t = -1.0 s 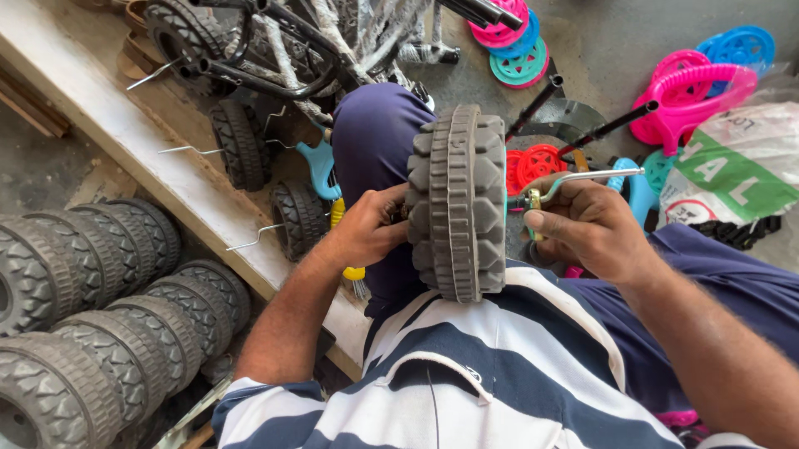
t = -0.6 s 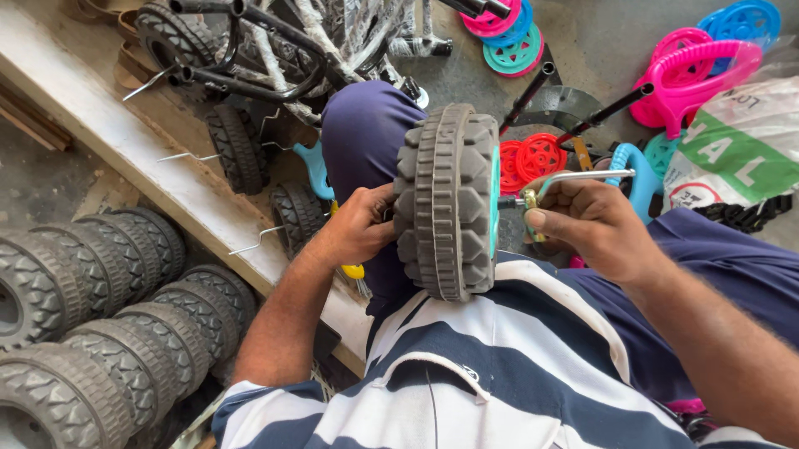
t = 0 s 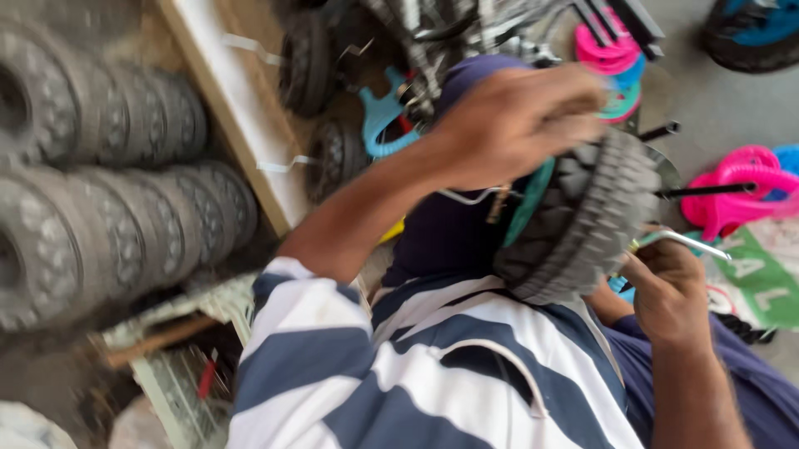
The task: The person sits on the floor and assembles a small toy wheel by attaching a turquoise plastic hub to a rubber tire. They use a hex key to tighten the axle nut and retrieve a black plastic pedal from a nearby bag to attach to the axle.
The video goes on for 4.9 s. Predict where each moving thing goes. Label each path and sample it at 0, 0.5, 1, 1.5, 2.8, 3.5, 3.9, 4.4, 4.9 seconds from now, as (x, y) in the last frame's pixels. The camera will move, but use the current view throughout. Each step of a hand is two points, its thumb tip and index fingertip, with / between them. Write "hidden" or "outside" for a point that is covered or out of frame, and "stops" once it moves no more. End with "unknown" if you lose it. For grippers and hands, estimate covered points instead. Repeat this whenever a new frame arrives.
black toy wheel with turquoise hub and crank axle: (577, 215) (583, 242) (530, 251) (514, 246) (531, 241) (537, 241) stops
small brass-coloured metal bracket: (633, 244) (613, 244) (594, 244) (587, 247) (607, 240) (599, 235) (594, 235) (588, 236) (598, 230)
left hand: (599, 128)/(605, 104) (773, 224)/(775, 173) (621, 216)/(651, 188) (605, 217)/(617, 192) (597, 207)/(598, 193) (605, 208)/(605, 196) (606, 209)/(600, 196) (604, 210)/(600, 196) (597, 209)/(597, 197)
right hand: (617, 253)/(620, 241) (621, 262)/(616, 245) (589, 259)/(592, 257) (580, 261)/(583, 250) (595, 246)/(624, 246) (599, 268)/(580, 210) (587, 261)/(616, 249) (586, 255)/(573, 228) (591, 253)/(584, 230)

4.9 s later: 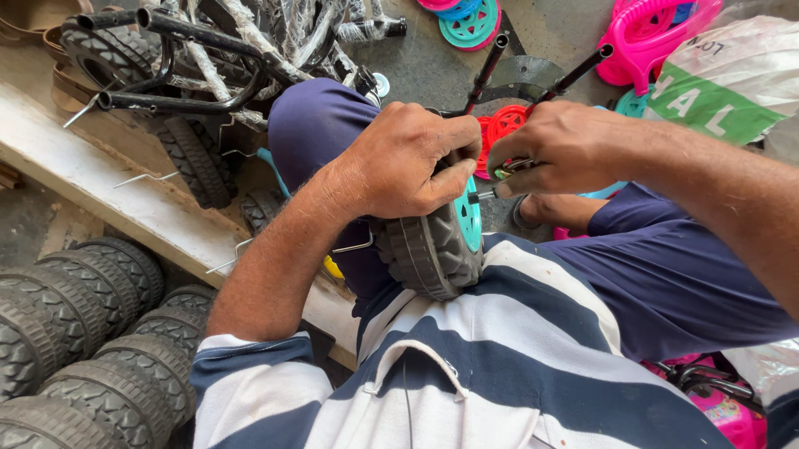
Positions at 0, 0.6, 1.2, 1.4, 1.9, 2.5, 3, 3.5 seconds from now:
black toy wheel with turquoise hub and crank axle: (429, 228) (429, 228) (425, 231) (428, 230) (434, 232) (431, 227) (423, 233) (411, 234)
small brass-coloured metal bracket: (507, 170) (505, 171) (528, 197) (518, 187) (494, 163) (532, 149) (724, 107) hidden
left hand: (467, 171)/(464, 157) (469, 176)/(462, 160) (475, 181)/(463, 164) (478, 178)/(467, 162) (475, 176)/(466, 162) (474, 172)/(462, 159) (462, 172)/(450, 159) (458, 168)/(445, 158)
right hand: (508, 197)/(496, 174) (512, 198)/(501, 168) (546, 193)/(480, 169) (504, 200)/(518, 175) (492, 185)/(490, 164) (523, 174)/(519, 136) (659, 129)/(664, 122) (493, 188)/(492, 178)

